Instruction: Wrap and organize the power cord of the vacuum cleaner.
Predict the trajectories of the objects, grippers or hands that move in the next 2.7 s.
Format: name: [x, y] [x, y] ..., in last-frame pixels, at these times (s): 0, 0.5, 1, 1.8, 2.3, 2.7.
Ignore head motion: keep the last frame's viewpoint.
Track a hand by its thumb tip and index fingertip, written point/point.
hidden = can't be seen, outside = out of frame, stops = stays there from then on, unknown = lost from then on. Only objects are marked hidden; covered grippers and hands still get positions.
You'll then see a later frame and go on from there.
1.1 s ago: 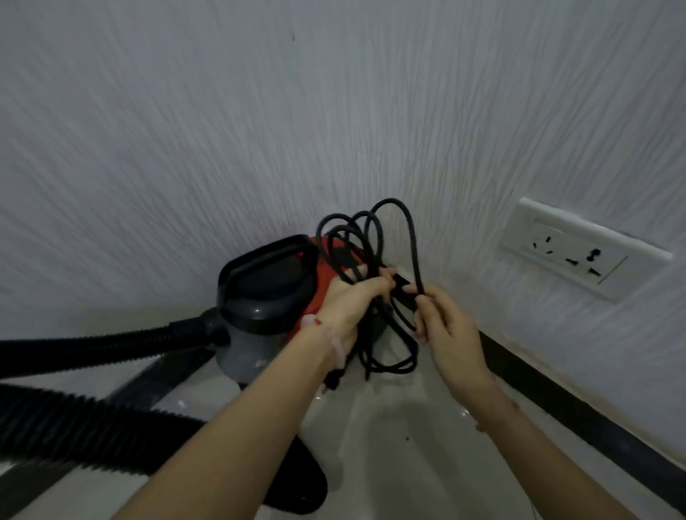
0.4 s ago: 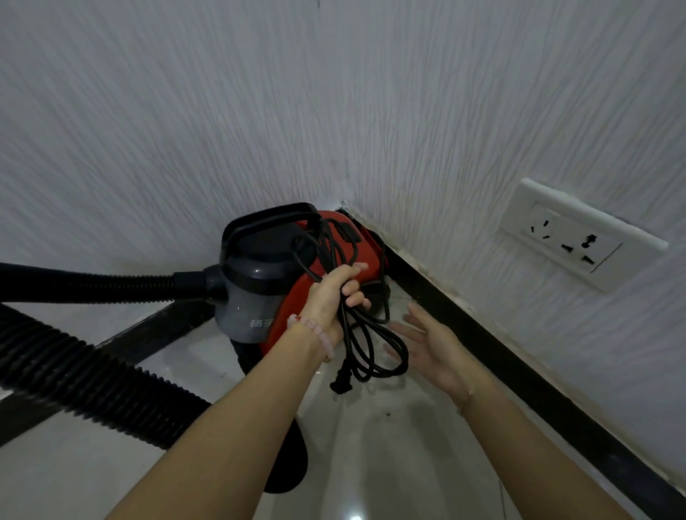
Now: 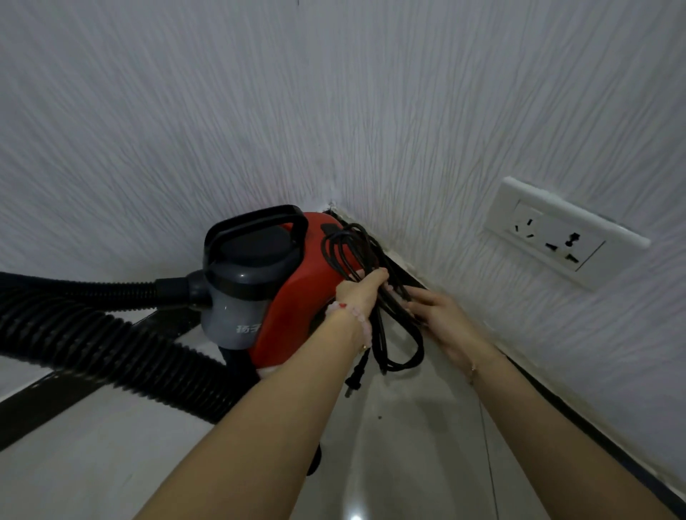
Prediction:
black power cord: [374, 296] [394, 290] [402, 302] [398, 319] [402, 316] [396, 320]
left hand: [389, 274]/[389, 278] [411, 274]/[407, 274] [423, 274]/[408, 299] [392, 306]/[395, 317] [399, 301]/[408, 317] [397, 329]/[404, 322]
right hand: [405, 306]/[391, 291] [424, 300]/[414, 290] [395, 353]/[417, 301] [403, 347]/[412, 326] [414, 357]/[413, 313] [391, 337]/[396, 295]

